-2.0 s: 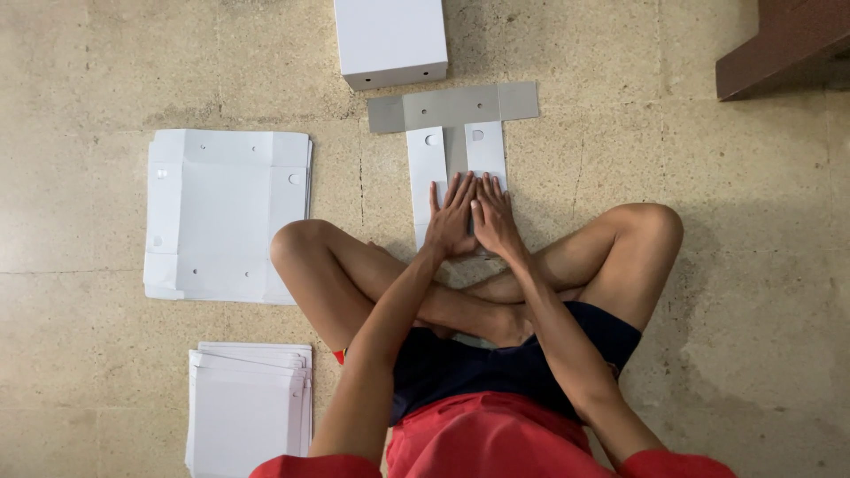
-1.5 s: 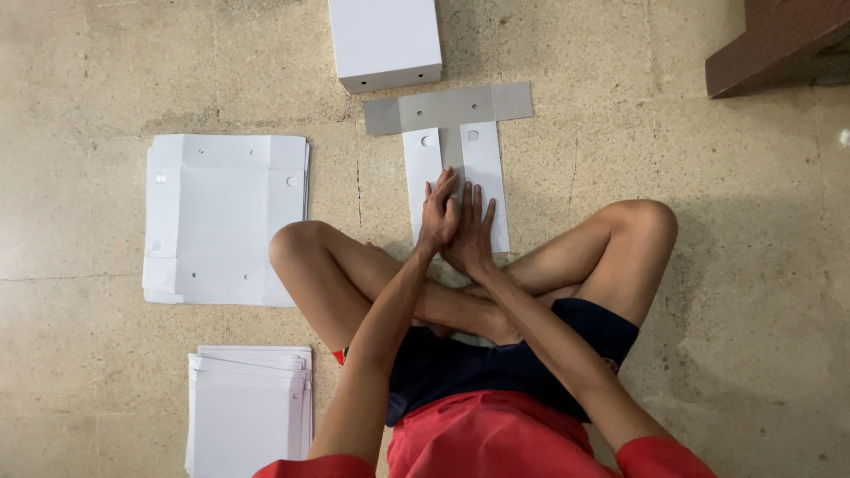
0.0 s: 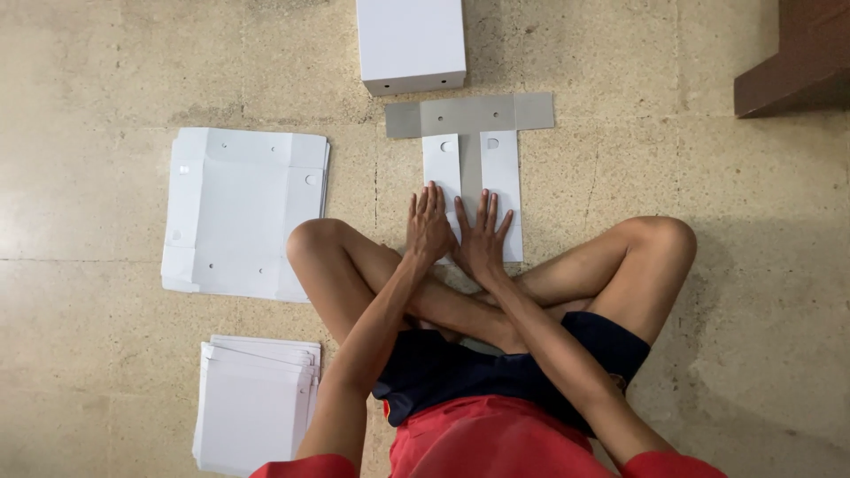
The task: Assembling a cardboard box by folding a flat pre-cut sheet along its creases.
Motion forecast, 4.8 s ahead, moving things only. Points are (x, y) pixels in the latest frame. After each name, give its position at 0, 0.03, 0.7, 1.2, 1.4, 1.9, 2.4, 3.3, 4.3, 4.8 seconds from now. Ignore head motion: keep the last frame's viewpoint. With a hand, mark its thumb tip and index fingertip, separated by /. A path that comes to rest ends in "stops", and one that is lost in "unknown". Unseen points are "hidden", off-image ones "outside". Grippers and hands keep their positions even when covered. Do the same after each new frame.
left hand: (444, 224)/(440, 187) (445, 226)/(440, 189) (459, 244)/(442, 216) (458, 247)/(439, 223) (458, 244)/(439, 220) (458, 199)/(437, 178) (460, 181)/(438, 149) (474, 201)/(467, 177) (497, 218)/(491, 181) (498, 218)/(491, 181)
right hand: (453, 233)/(456, 197) (454, 233)/(456, 197) (453, 234)/(457, 199) (448, 233)/(456, 199) (454, 236)/(455, 198) (452, 243)/(464, 212) (449, 231)/(460, 206) (469, 237)/(480, 191) (539, 116)/(560, 114) (485, 133)/(497, 119)

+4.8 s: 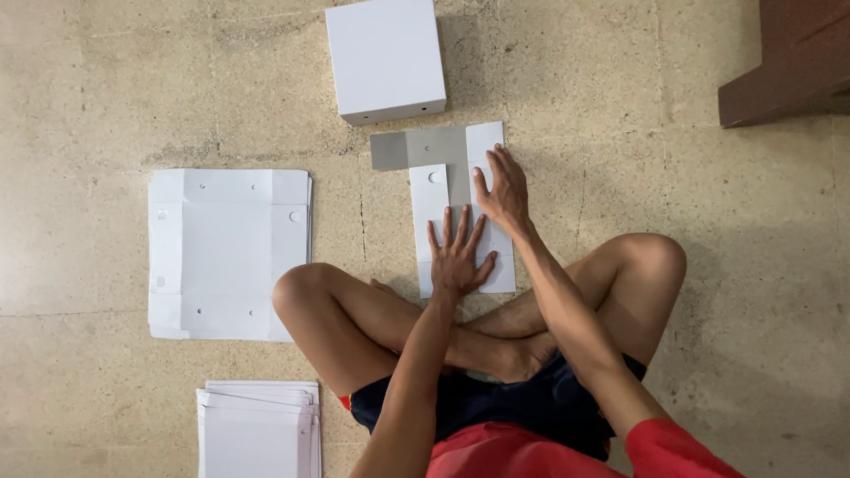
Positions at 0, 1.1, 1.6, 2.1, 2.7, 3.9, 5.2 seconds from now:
right hand: (478, 168)/(488, 151) (468, 164)/(494, 143) (469, 158)/(493, 134) (469, 175)/(493, 153) (467, 181)/(491, 155) (468, 150)/(494, 128) (471, 158)/(497, 135)

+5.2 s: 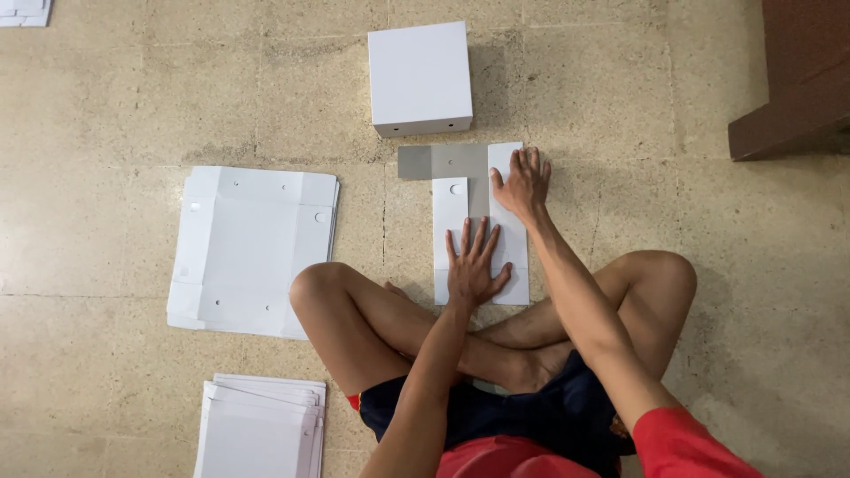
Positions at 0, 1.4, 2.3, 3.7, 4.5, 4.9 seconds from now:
left hand: (509, 263)/(500, 224) (514, 271)/(487, 226) (461, 190)/(441, 169) (470, 188)/(461, 163) (479, 204)/(465, 175) (486, 194)/(467, 171)
right hand: (490, 171)/(516, 152) (463, 213)/(459, 188) (467, 214)/(474, 180) (467, 214)/(477, 175) (470, 210)/(470, 169) (484, 208)/(482, 158)

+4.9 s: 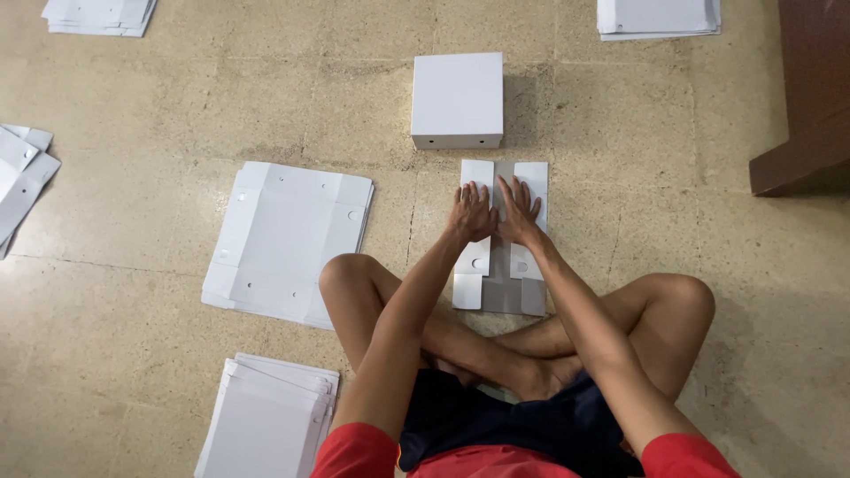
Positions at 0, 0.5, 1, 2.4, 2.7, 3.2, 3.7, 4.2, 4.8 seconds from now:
left hand: (499, 209)/(483, 188) (519, 228)/(498, 182) (519, 224)/(517, 191) stops
right hand: (496, 221)/(497, 175) (511, 195)/(514, 174) (520, 233)/(530, 208) (499, 305)/(529, 302) (500, 300)/(529, 295) (496, 302)/(527, 301) (497, 306)/(530, 304) (499, 303)/(529, 301) (439, 332)/(432, 315)

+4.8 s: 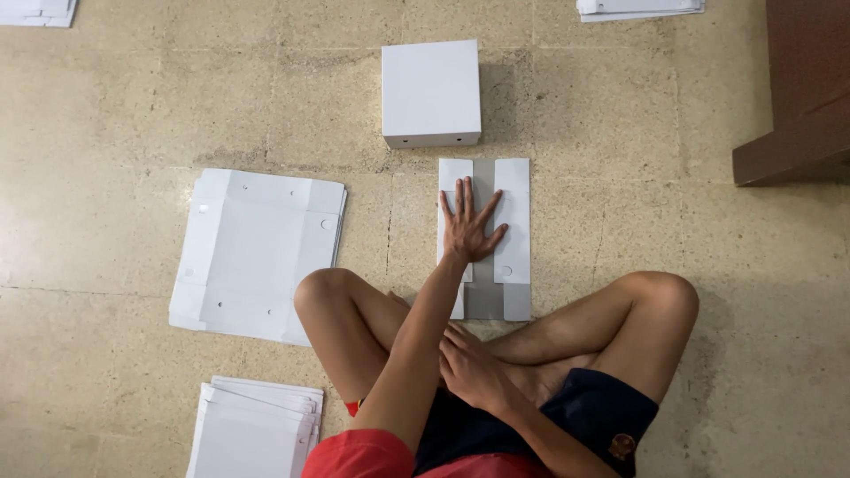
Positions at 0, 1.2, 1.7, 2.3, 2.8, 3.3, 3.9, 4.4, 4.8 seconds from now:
left hand: (508, 226)/(500, 188) (508, 227)/(501, 192) (506, 226)/(499, 191) (507, 228)/(500, 192) (507, 227)/(500, 191) (506, 229)/(500, 193) (506, 228)/(500, 192) (504, 226)/(498, 190) (475, 200)/(454, 165)
right hand: (433, 352)/(425, 333) (427, 333)/(433, 305) (417, 340)/(429, 322) (425, 343)/(428, 317) (424, 333)/(430, 308) (428, 341)/(435, 306) (430, 362)/(430, 320) (420, 328)/(429, 315) (490, 233)/(504, 214)

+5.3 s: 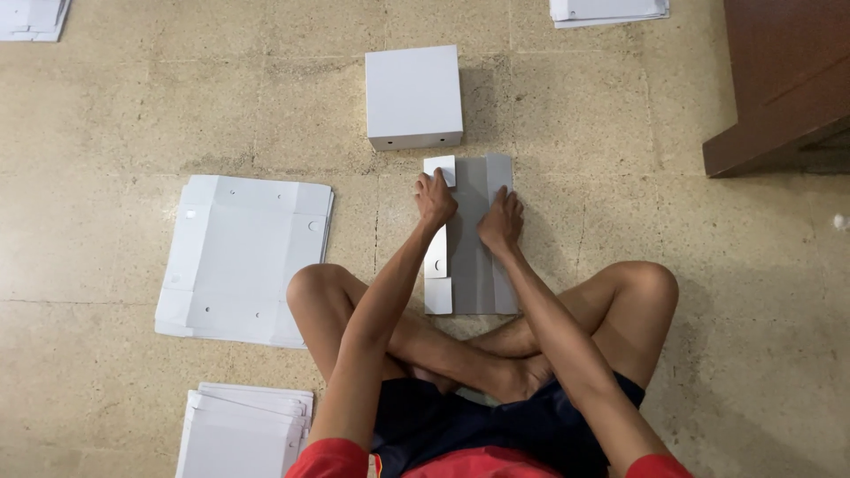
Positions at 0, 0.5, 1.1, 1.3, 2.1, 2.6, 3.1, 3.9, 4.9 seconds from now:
white and grey cardboard box blank: (470, 235) (473, 236) (472, 237) (473, 244) (477, 250) stops
left hand: (447, 200)/(439, 173) (442, 194)/(444, 157) (428, 177)/(436, 162) (434, 187)/(437, 178) (434, 208)/(424, 184) (427, 213)/(430, 186) (431, 210)/(428, 192) (427, 212)/(428, 194) (425, 218)/(427, 196)
right hand: (489, 218)/(506, 189) (503, 209)/(506, 182) (503, 188)/(525, 178) (506, 181)/(527, 178) (508, 198)/(510, 180) (510, 206)/(508, 180) stops

